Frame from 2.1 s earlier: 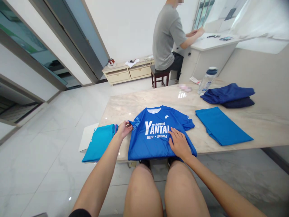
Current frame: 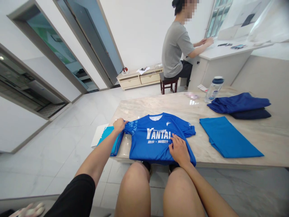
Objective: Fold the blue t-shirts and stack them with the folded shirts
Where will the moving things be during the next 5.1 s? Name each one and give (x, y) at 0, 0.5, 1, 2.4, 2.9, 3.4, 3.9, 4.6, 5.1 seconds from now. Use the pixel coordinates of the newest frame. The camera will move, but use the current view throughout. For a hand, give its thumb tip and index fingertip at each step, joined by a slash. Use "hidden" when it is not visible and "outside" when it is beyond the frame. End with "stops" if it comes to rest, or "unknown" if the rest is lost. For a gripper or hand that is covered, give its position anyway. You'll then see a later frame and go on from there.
right hand: (172, 143)/(169, 138) (172, 143)/(169, 138) (172, 141)/(169, 136) (191, 125)/(192, 120) (204, 127)/(203, 125) (197, 129)/(199, 131) (198, 127)/(204, 133) (192, 116)/(196, 116) (174, 115)/(172, 115)

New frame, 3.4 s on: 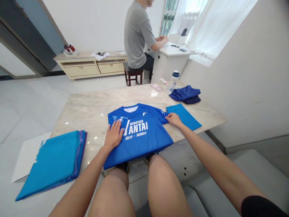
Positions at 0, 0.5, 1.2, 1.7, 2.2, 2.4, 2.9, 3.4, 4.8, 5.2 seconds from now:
royal blue Yantai Marathon t-shirt: (137, 133) (137, 132) (139, 132) (137, 132) (136, 135) (136, 135) (134, 125) (133, 130) (135, 135) (135, 136)
left hand: (123, 129)/(121, 121) (124, 127)/(122, 120) (125, 127)/(123, 120) (124, 126)/(123, 120) (116, 116)/(110, 113) (116, 119)/(111, 117) (108, 96)/(105, 95) (104, 120)/(105, 121) (120, 165)/(123, 164) (108, 129)/(102, 136)
right hand: (165, 117)/(166, 118) (165, 115)/(170, 119) (161, 106)/(164, 105) (147, 107)/(145, 107) (146, 111)/(149, 108) (146, 110)/(147, 108) (143, 86)/(143, 86) (154, 109)/(151, 108) (159, 150)/(155, 153) (160, 122)/(159, 123)

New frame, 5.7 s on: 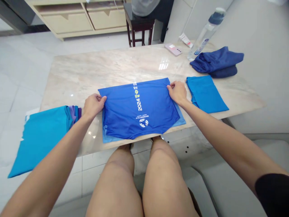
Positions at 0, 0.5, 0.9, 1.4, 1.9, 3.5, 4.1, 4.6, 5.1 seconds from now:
royal blue Yantai Marathon t-shirt: (140, 110) (140, 111) (137, 108) (136, 111) (129, 113) (117, 118) stops
left hand: (106, 98)/(103, 100) (128, 137)/(130, 129) (166, 123)/(163, 123) (176, 113)/(169, 112) (153, 119)/(153, 118) (92, 122)/(94, 118) (109, 114)/(104, 116) (109, 112)/(106, 117) (99, 104)/(99, 107)
right hand: (168, 87)/(169, 86) (166, 136)/(159, 127) (175, 110)/(177, 107) (170, 99)/(171, 105) (148, 86)/(150, 86) (133, 103)/(133, 101) (127, 111)/(133, 114) (125, 114)/(136, 116) (131, 98)/(138, 100)

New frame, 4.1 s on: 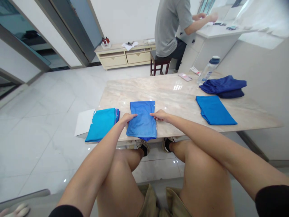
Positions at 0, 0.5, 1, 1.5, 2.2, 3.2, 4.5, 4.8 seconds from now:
royal blue Yantai Marathon t-shirt: (142, 119) (142, 120) (145, 117) (149, 102) (148, 102) (132, 114) (146, 120) (145, 120)
left hand: (138, 115)/(135, 116) (139, 114)/(135, 117) (137, 106)/(134, 109) (132, 93)/(131, 96) (131, 96)/(128, 95) (129, 101)/(127, 101) (136, 123)/(134, 120) (136, 131)/(137, 128)
right hand: (149, 115)/(154, 117) (148, 117)/(156, 119) (156, 105)/(159, 107) (169, 89)/(169, 91) (166, 92)/(167, 86) (157, 105)/(157, 105) (159, 122)/(158, 120) (161, 128)/(158, 123)

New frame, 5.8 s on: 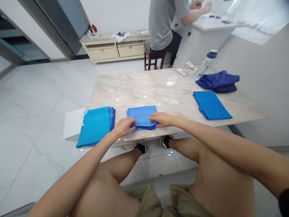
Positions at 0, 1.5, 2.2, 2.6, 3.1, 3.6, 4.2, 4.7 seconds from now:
royal blue Yantai Marathon t-shirt: (142, 117) (143, 116) (143, 118) (142, 119) (142, 118) (138, 122) (67, 124) (90, 128)
left hand: (135, 127)/(135, 126) (138, 123)/(137, 121) (132, 127)/(134, 128) (134, 122)/(127, 129) (133, 117)/(128, 120) (132, 116)/(128, 114) (55, 113)/(55, 113) (97, 130)/(91, 128)
right hand: (156, 127)/(152, 124) (148, 120)/(148, 118) (159, 127)/(153, 128) (159, 117)/(158, 119) (155, 119)/(156, 121) (166, 103)/(164, 107) (157, 106)/(157, 110) (158, 109)/(158, 112)

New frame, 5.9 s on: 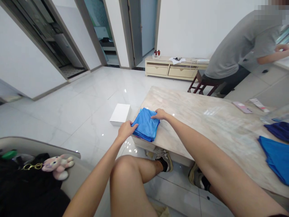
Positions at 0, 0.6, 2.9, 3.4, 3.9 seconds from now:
left hand: (137, 124)/(133, 127) (132, 123)/(128, 120) (198, 178)/(205, 174) (188, 164)/(194, 147) unknown
right hand: (150, 117)/(154, 115) (155, 109)/(154, 105) unknown

